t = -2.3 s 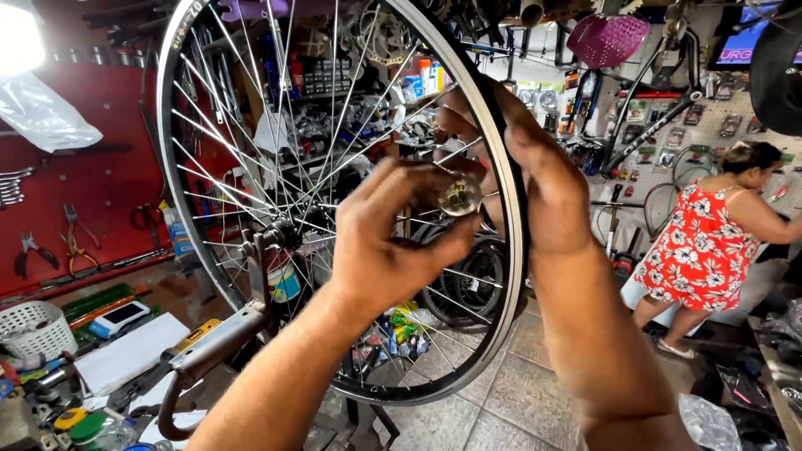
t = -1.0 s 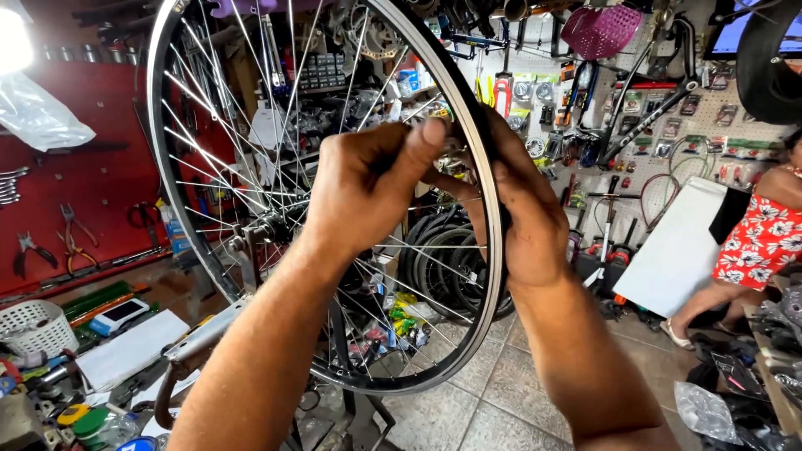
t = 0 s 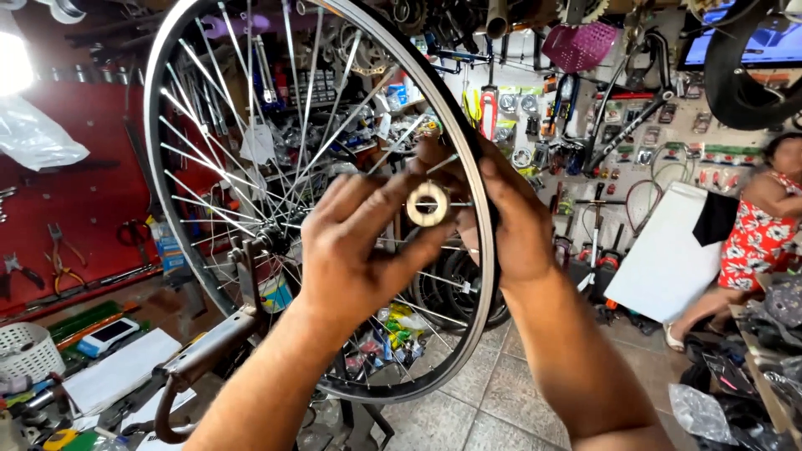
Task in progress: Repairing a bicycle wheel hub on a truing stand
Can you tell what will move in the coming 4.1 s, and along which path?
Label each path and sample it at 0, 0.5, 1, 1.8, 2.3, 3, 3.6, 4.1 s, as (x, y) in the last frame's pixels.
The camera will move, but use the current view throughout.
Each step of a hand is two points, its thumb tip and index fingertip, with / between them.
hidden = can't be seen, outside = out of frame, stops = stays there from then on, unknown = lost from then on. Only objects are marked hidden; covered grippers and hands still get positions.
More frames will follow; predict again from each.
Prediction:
bicycle wheel with black and silver rim: (316, 197) (315, 194) (348, 221) (373, 209) (318, 205) (319, 209) (315, 203) (316, 202)
round metal spoke wrench: (427, 204) (440, 180) (426, 208) (429, 222) (419, 226) (425, 178) (423, 177) (430, 194)
left hand: (451, 231)/(424, 173) (456, 209)/(441, 158) (427, 202)/(410, 193) (427, 224)/(416, 229) (417, 233)/(409, 228) (431, 192)/(417, 152) (415, 161)/(414, 202) (428, 187)/(421, 181)
right hand: (491, 171)/(458, 131) (487, 192)/(472, 138) (475, 211)/(464, 169) (481, 221)/(470, 176) (476, 191)/(449, 142) (467, 179)/(452, 127) (472, 188)/(456, 145) (475, 202)/(460, 162)

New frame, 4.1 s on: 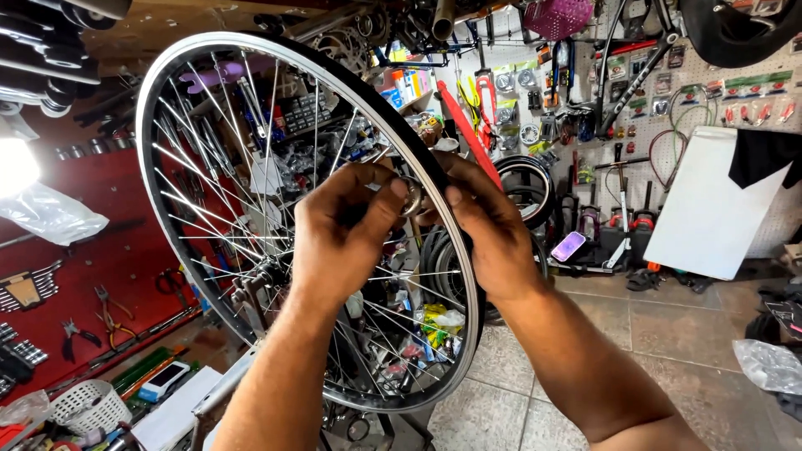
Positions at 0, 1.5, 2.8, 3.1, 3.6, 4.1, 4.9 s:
bicycle wheel with black and silver rim: (305, 225) (347, 214) (298, 229) (303, 230) stops
round metal spoke wrench: (407, 197) (412, 198) (402, 224) (386, 174) (401, 175) (403, 178) (412, 199)
left hand: (403, 191)/(398, 186) (402, 180)/(411, 208) (419, 247)/(407, 219) (407, 188)/(390, 165) (411, 192)/(400, 154) (396, 173)/(392, 187) (433, 229)/(407, 192)
right hand: (452, 195)/(434, 159) (465, 201)/(442, 158) (440, 157)/(395, 140) (453, 173)/(415, 149) (457, 184)/(433, 131) (455, 189)/(427, 137) (467, 185)/(435, 148)

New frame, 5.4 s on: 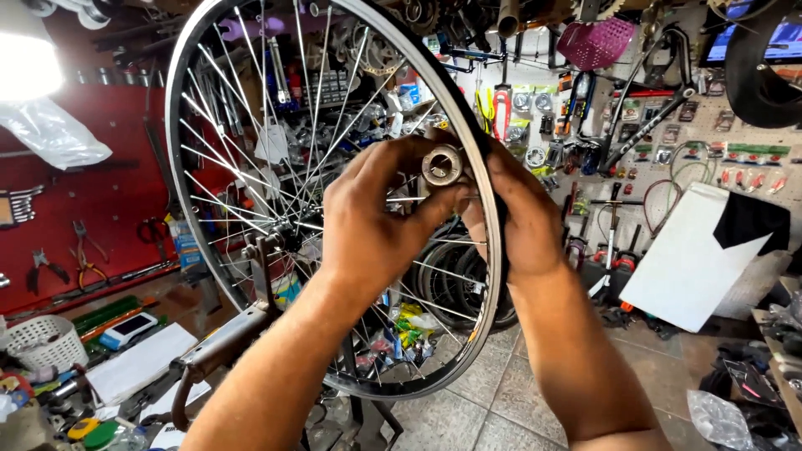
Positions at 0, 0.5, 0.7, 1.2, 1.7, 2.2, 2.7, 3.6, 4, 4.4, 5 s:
round metal spoke wrench: (441, 165) (448, 173) (444, 174) (443, 177) (451, 190) (439, 167) (441, 164) (442, 171) (444, 211) (434, 157) (437, 169)
left hand: (466, 192)/(430, 148) (461, 190)/(446, 158) (461, 201)/(443, 155) (439, 165)/(417, 209) (454, 197)/(444, 171) (456, 192)/(428, 137) (453, 199)/(441, 130) (435, 164)/(431, 161) (455, 233)/(448, 187) (456, 180)/(428, 139) (452, 196)/(438, 150)
right hand: (490, 166)/(456, 126) (493, 181)/(477, 131) (494, 183)/(481, 150) (493, 189)/(475, 150) (496, 195)/(478, 154) (496, 170)/(476, 122) (494, 181)/(484, 142) (495, 187)/(479, 153) (485, 138)/(445, 95) (490, 166)/(469, 121) (489, 175)/(477, 145)

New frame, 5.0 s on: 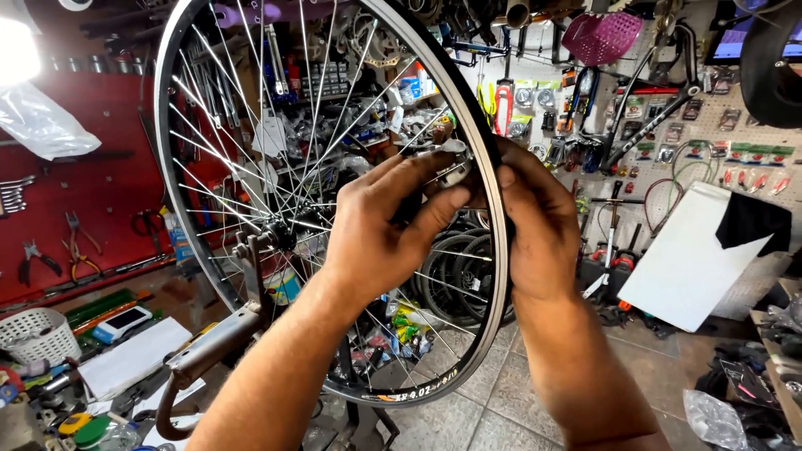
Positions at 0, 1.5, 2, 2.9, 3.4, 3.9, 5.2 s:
bicycle wheel with black and silver rim: (326, 198) (331, 192) (331, 189) (326, 190) (331, 188) (336, 193) (451, 228)
round metal spoke wrench: (452, 168) (453, 168) (455, 161) (450, 176) (465, 198) (468, 198) (439, 236)
left hand: (468, 199)/(453, 148) (461, 194)/(439, 131) (464, 188)/(464, 128) (464, 195)/(451, 155) (477, 229)/(471, 175) (484, 229)/(460, 164) (447, 243)/(434, 213)
right hand: (507, 175)/(494, 142) (510, 175)/(479, 129) (511, 187)/(497, 120) (509, 196)/(502, 146) (520, 190)/(487, 130) (517, 211)/(493, 170) (510, 241)/(514, 198)

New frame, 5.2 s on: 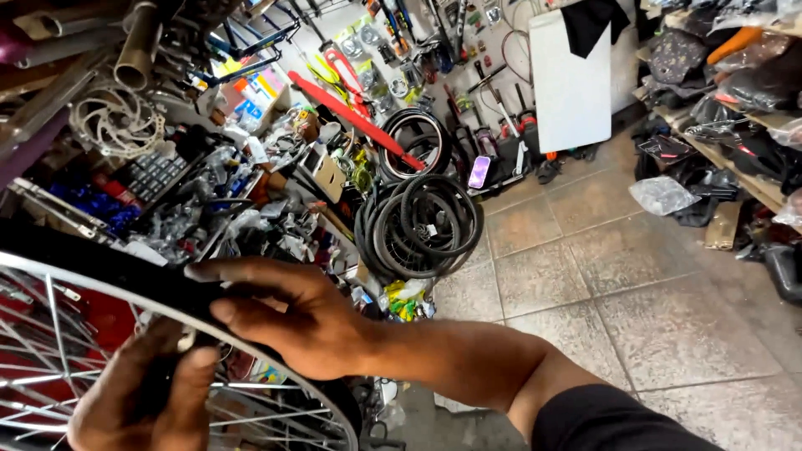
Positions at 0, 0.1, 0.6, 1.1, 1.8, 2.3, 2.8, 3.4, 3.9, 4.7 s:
bicycle wheel with black and silver rim: (119, 376) (122, 375) (31, 407) (32, 423) (40, 398) (33, 411) (14, 421) (31, 408) (31, 396) (5, 407)
round metal spoke wrench: (190, 340) (180, 341) (233, 365) (90, 332) (101, 307) (119, 324) (138, 347) (99, 315) (138, 311) (152, 346)
left hand: (200, 342)/(172, 322) (181, 342)/(162, 328) (262, 371)/(210, 343) (134, 341)/(58, 308) (125, 313)/(91, 288) (138, 336)/(106, 306) (187, 364)/(135, 330) (137, 333)/(83, 289) (112, 308)/(125, 328) (182, 367)/(153, 315)
right hand: (223, 316)/(196, 273) (226, 321)/(201, 277) (200, 298)/(149, 253) (177, 284)/(130, 275) (197, 273)/(163, 235) (190, 287)/(158, 253) (144, 272)/(110, 211) (179, 267)/(138, 235) (205, 272)/(178, 236) (190, 279)/(145, 243)

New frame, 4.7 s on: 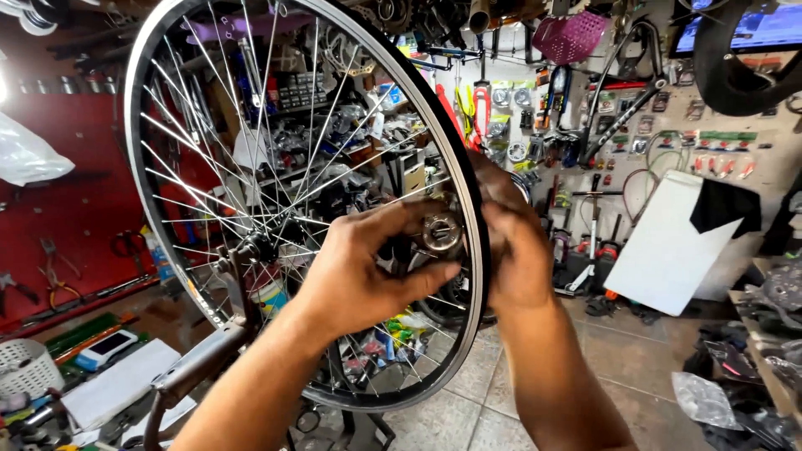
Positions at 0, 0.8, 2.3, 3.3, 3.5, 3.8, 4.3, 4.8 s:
bicycle wheel with black and silver rim: (303, 203) (301, 195) (304, 219) (333, 199) (352, 199) (373, 207) (420, 193) (308, 212)
round metal spoke wrench: (440, 233) (425, 164) (407, 187) (257, 262) (228, 255) (255, 262) (260, 263) (260, 305)
left hand: (456, 262)/(452, 212) (437, 190)/(429, 129) (399, 180)/(397, 191) (281, 277)/(262, 269) (242, 267)/(230, 268) (264, 278)/(253, 278) (266, 278)/(257, 277) (271, 320)/(255, 325)
right hand: (485, 205)/(456, 159) (483, 191)/(462, 129) (494, 195)/(461, 168) (478, 194)/(428, 179) (487, 242)/(441, 225) (485, 311)/(448, 289) (491, 321)/(462, 264) (445, 215)/(430, 183)

